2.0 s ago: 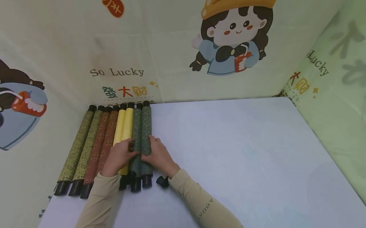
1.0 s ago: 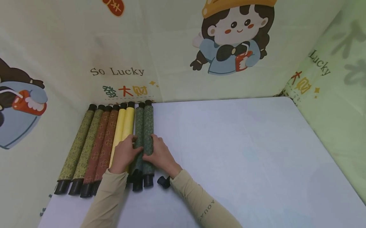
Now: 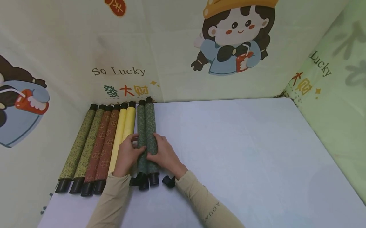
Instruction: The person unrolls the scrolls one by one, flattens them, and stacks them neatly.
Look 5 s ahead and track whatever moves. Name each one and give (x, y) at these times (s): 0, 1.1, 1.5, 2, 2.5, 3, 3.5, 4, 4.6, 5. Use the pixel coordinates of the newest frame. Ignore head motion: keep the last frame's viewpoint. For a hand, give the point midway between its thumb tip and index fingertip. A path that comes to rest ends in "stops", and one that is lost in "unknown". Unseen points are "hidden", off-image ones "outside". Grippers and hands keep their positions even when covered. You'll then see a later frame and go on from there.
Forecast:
dark green patterned scroll: (146, 137) (156, 137) (162, 136) (173, 137) (182, 138) (190, 139) (192, 140) stops
left hand: (139, 141) (149, 141) (154, 141) (166, 141) (175, 142) (183, 142) (186, 143) stops
right hand: (149, 144) (160, 144) (166, 144) (178, 145) (188, 147) (195, 148) (198, 148) stops

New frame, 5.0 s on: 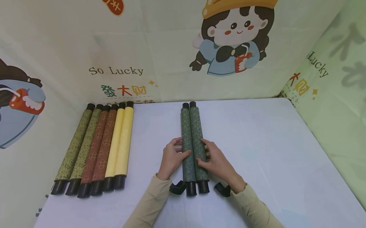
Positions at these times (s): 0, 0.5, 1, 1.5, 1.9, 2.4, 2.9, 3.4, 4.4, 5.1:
left hand: (186, 144) (184, 146) (182, 147) (184, 150) (188, 150) (186, 151) (184, 151) (186, 152) (175, 152) (169, 153)
right hand: (199, 150) (201, 150) (203, 150) (201, 151) (203, 150) (205, 149) (209, 149) (207, 149) (212, 148) (218, 148)

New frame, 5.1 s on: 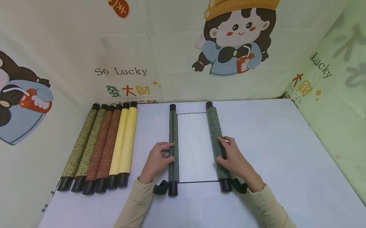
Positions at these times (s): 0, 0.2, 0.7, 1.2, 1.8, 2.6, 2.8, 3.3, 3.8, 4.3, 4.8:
dark green patterned scroll: (194, 144) (195, 144) (195, 144) (197, 144) (198, 144) (201, 144) (202, 144) (204, 144) (205, 143) stops
right hand: (220, 147) (221, 147) (221, 148) (226, 148) (227, 151) (238, 149) (240, 149) (243, 150) (246, 150) (248, 150) (254, 151)

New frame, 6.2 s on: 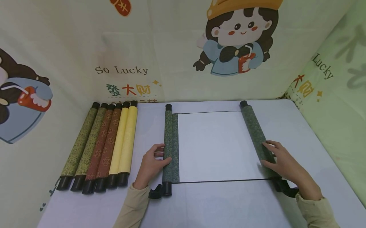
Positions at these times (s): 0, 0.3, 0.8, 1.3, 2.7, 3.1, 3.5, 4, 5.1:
dark green patterned scroll: (214, 144) (215, 144) (218, 143) (221, 143) (225, 143) (226, 143) (227, 143) (233, 140) (251, 132)
right hand: (265, 154) (268, 155) (273, 154) (278, 154) (290, 150) (290, 148) (291, 147) (296, 143) (316, 134)

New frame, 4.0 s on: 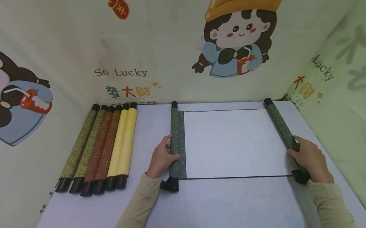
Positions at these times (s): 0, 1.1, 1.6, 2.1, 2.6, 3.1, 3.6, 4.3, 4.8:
dark green patterned scroll: (232, 141) (250, 134) stops
left hand: (175, 146) (196, 135) (200, 136) (200, 137) (191, 135) (181, 136) (172, 138) (159, 143) (148, 143)
right hand: (296, 145) (317, 136) (317, 138) (318, 138) (310, 129) (287, 123) (260, 126) (224, 129) (199, 131)

